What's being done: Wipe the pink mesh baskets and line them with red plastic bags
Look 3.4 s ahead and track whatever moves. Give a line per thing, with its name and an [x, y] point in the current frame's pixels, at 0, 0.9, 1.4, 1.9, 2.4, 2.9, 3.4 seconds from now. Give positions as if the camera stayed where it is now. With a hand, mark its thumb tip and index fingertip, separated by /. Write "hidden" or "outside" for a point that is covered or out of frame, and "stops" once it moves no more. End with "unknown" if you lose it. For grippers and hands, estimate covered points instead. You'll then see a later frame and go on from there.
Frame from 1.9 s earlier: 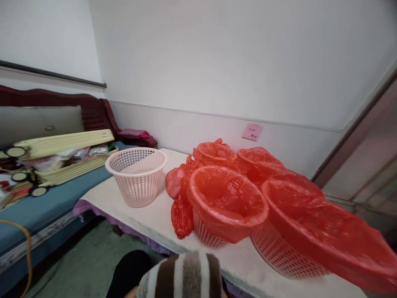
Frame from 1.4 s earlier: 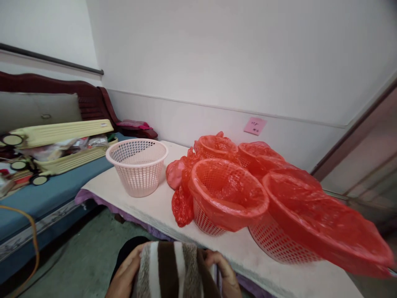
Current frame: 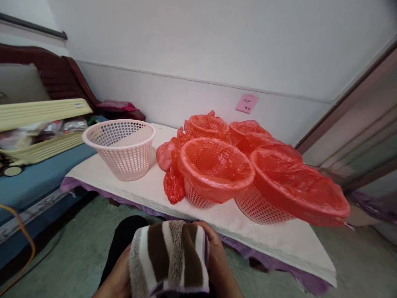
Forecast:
brown and white striped cloth: [171, 258] [183, 249] [180, 239] [176, 255] [173, 253] [160, 242] [179, 244]
right hand: [191, 234]/[192, 229] [187, 232]/[188, 220] [188, 228]/[188, 222] [183, 232]/[179, 221] [181, 241]/[178, 231] [189, 239]/[179, 223] [197, 234]/[192, 220]

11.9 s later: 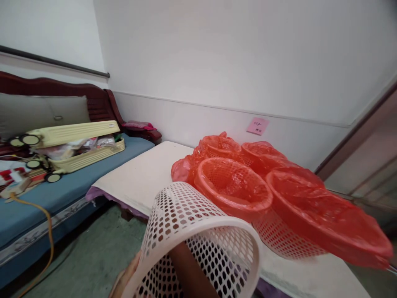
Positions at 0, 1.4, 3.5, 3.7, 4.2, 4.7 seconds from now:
brown and white striped cloth: hidden [128, 245] [161, 235] [160, 239] [158, 253] [156, 270]
unlined pink mesh basket: hidden [152, 229] hidden hidden hidden [179, 238]

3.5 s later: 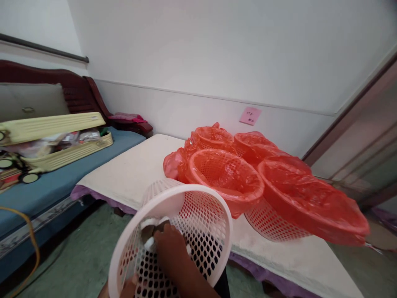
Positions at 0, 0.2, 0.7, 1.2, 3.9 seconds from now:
brown and white striped cloth: [152, 232] [151, 236] [149, 250] [147, 268] [114, 268]
unlined pink mesh basket: hidden hidden hidden [170, 234] [137, 238]

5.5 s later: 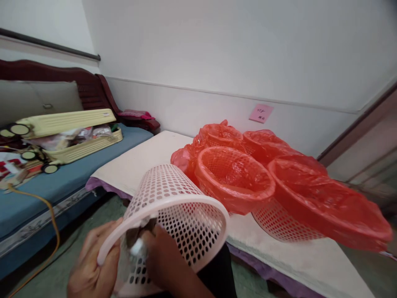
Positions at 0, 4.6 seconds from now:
brown and white striped cloth: [139, 235] [160, 235]
left hand: [116, 239]/[121, 225] [136, 253]/[135, 249]
right hand: [148, 249]/[142, 238] [169, 246]/[166, 244]

